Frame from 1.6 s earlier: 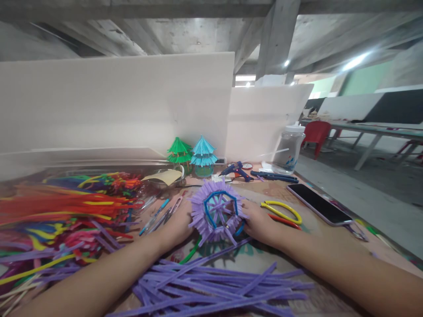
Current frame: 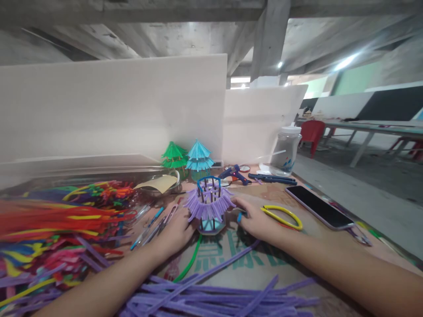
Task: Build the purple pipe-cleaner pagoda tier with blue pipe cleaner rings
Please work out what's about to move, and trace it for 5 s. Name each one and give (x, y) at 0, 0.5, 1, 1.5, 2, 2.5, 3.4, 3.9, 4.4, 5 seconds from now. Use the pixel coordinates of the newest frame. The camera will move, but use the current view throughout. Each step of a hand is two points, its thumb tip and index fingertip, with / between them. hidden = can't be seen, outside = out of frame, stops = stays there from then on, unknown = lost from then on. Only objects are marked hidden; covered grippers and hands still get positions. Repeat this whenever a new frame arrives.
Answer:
short blue pipe cleaner: (239, 217) (227, 218) (222, 249) (217, 244) (218, 242) (216, 249) (215, 245) stops
left hand: (198, 218)/(204, 212) (196, 218)/(205, 207) (194, 221)/(198, 219) (192, 239)/(191, 245) (211, 247)/(211, 255) (212, 252)/(210, 260) (208, 249)/(205, 261) (205, 252)/(199, 262) stops
right hand: (240, 219)/(226, 208) (233, 217)/(234, 225) (233, 244)/(225, 243) (230, 243)/(227, 243) (226, 244)/(226, 244) (222, 246)/(222, 247) (228, 244)/(222, 244) (229, 245)/(220, 243) (232, 243)/(220, 242) (235, 245)/(222, 243)

